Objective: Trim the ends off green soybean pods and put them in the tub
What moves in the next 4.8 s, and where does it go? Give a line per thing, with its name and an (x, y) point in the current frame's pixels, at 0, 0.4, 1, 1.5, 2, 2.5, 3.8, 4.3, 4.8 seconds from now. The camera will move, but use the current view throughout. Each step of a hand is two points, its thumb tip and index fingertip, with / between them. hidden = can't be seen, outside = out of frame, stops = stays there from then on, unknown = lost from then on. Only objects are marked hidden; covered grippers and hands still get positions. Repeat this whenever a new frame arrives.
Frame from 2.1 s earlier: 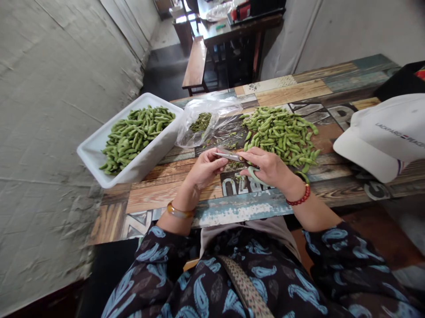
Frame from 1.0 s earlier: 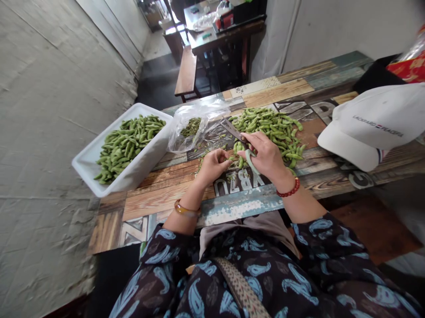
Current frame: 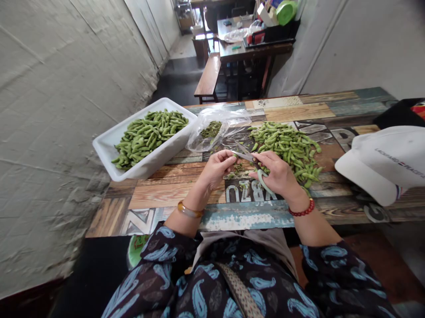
scissors with pale green handles: (254, 162) (251, 164) (252, 165) (258, 158) (252, 162) (252, 164) (273, 149) (267, 152) (254, 163)
handful of green soybean pods: (234, 156) (235, 160) (234, 160) (235, 158) (235, 160) (233, 161) (251, 165) (242, 160) (235, 158)
left hand: (241, 157)/(236, 159) (245, 163)/(243, 161) (243, 164)/(242, 163) (241, 159)/(234, 158) (244, 162)/(241, 158) (244, 162)/(240, 160) (256, 166)/(255, 168) (250, 163)/(246, 165) (245, 159)/(241, 159)
right hand: (251, 172)/(250, 155) (248, 177)/(246, 158) (251, 176)/(246, 160) (254, 167)/(254, 151) (249, 176)/(247, 157) (248, 177)/(247, 157) (265, 156)/(268, 143) (261, 161)/(262, 146) (251, 176)/(248, 157)

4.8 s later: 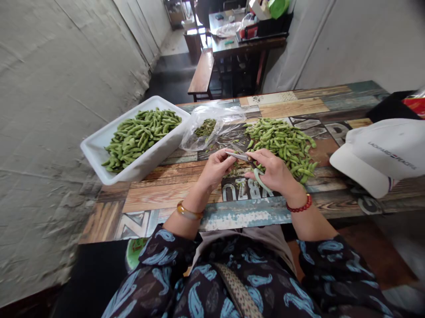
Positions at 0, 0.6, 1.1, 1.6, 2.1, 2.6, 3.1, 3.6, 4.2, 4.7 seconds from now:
scissors with pale green handles: (250, 161) (249, 161) (250, 164) (249, 160) (250, 159) (248, 160) (248, 160) (249, 160) (272, 145) (266, 145)
handful of green soybean pods: (230, 157) (229, 159) (226, 160) (224, 158) (228, 157) (229, 158) (229, 158) (228, 157) (253, 159) (247, 162)
left hand: (240, 157)/(236, 158) (240, 160)/(239, 158) (238, 160)/(238, 161) (236, 158)/(231, 158) (237, 157)/(231, 156) (240, 160)/(238, 157) (240, 159)/(237, 157) (239, 159)/(235, 158) (259, 162)/(258, 166) (251, 169)/(247, 169)
right hand: (247, 174)/(243, 155) (246, 176)/(243, 158) (248, 174)/(242, 159) (249, 171)/(246, 157) (245, 175)/(245, 155) (245, 176)/(243, 156) (244, 177)/(243, 157) (247, 172)/(244, 157) (261, 153)/(266, 139) (259, 155)/(262, 140)

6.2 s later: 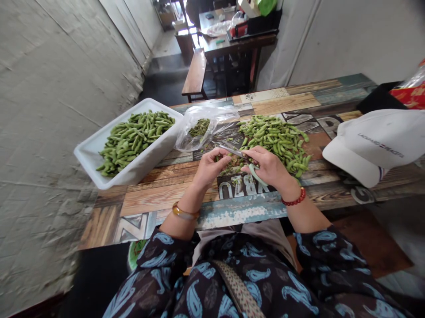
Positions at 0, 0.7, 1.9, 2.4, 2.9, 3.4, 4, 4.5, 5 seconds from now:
scissors with pale green handles: (244, 157) (246, 154) (250, 150) (256, 146) (250, 149) (243, 159) (243, 159) (248, 154) (242, 159)
handful of green soybean pods: (220, 158) (217, 158) (216, 159) (239, 163) (222, 158) stops
left hand: (233, 157)/(229, 158) (225, 153)/(220, 152) (221, 150)/(219, 149) (242, 170)/(241, 169) (234, 158)/(228, 158) (235, 159)/(234, 157) (233, 158)/(232, 157) (234, 159)/(227, 159) (232, 157)/(226, 156)
right hand: (243, 168)/(240, 154) (241, 169)/(241, 149) (246, 162)/(247, 146) (249, 156)/(251, 141) (245, 162)/(246, 145) (241, 174)/(238, 154) (241, 174)/(238, 155) (243, 168)/(242, 150) (240, 174)/(237, 156)

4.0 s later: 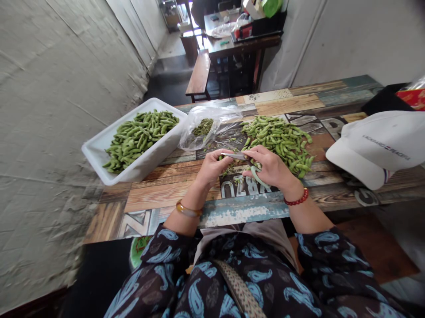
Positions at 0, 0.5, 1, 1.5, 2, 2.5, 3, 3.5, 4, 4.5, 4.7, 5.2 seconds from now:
scissors with pale green handles: (246, 158) (250, 153) (245, 158) (245, 158) (244, 159) (248, 154) (247, 155) (246, 158) (265, 141) (263, 142) (262, 142) (254, 149)
handful of green soybean pods: (222, 157) (223, 157) (222, 156) (223, 158) (224, 158) (219, 158) (223, 159) (221, 160) (226, 155) (244, 149) (239, 156) (224, 156)
left hand: (236, 157)/(235, 156) (237, 158)/(230, 158) (235, 156)/(229, 155) (236, 158)/(234, 156) (237, 159)/(236, 158) (228, 150)/(222, 151) (234, 154)/(227, 156) (230, 152)/(224, 152) (239, 154)/(239, 155) (249, 152)/(247, 150) (240, 159)/(241, 159) (236, 156)/(229, 157)
right hand: (244, 173)/(241, 154) (246, 167)/(245, 150) (243, 173)/(240, 155) (242, 175)/(239, 155) (240, 176)/(237, 157) (243, 169)/(243, 151) (241, 172)/(241, 152) (241, 172)/(240, 155) (255, 150)/(260, 137) (254, 151)/(258, 138) (254, 151)/(258, 138) (248, 160)/(249, 145)

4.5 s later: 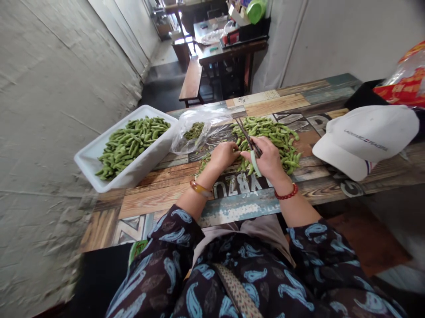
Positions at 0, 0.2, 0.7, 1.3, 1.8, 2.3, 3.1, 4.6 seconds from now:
scissors with pale green handles: (250, 142) (250, 143) (242, 150) (239, 153) (234, 158) stops
handful of green soybean pods: (235, 150) (231, 157) (214, 157) (214, 160) (215, 160) (215, 161) (215, 161) (217, 165)
left hand: (240, 152)/(238, 151) (231, 160)/(233, 159) (224, 157)/(219, 159) (221, 154)/(225, 154) (227, 159)/(226, 159) (228, 159)/(228, 161) (228, 160)/(228, 162) (224, 157)/(221, 159)
right hand: (242, 152)/(246, 139) (242, 152)/(245, 139) (237, 161)/(238, 145) (235, 165)/(234, 149) (232, 173)/(228, 154) (232, 175)/(227, 154) (232, 176)/(227, 158) (232, 172)/(230, 152)

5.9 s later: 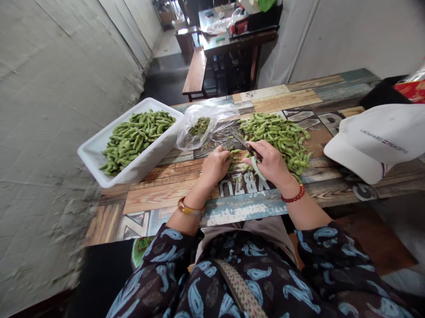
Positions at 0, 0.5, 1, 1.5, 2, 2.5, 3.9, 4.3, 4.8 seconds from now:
scissors with pale green handles: (249, 149) (244, 153) (243, 155) (244, 157) (246, 151) (242, 154) (243, 155) (241, 155) (248, 151)
handful of green soybean pods: (229, 154) (219, 152) (222, 156) (220, 154) (217, 155) (217, 154) (217, 154) (215, 153) (216, 164)
left hand: (232, 160)/(233, 161) (231, 153)/(228, 152) (235, 156)/(232, 158) (232, 155)/(230, 159) (226, 152)/(222, 150) (231, 153)/(224, 152) (232, 154)/(225, 152) (230, 152)/(223, 151) (226, 154)/(222, 155)
right hand: (244, 159)/(244, 144) (240, 168)/(240, 146) (239, 171)/(237, 151) (240, 170)/(237, 151) (242, 164)/(242, 146) (238, 170)/(238, 148) (237, 172)/(237, 151) (238, 170)/(236, 152) (243, 162)/(244, 146)

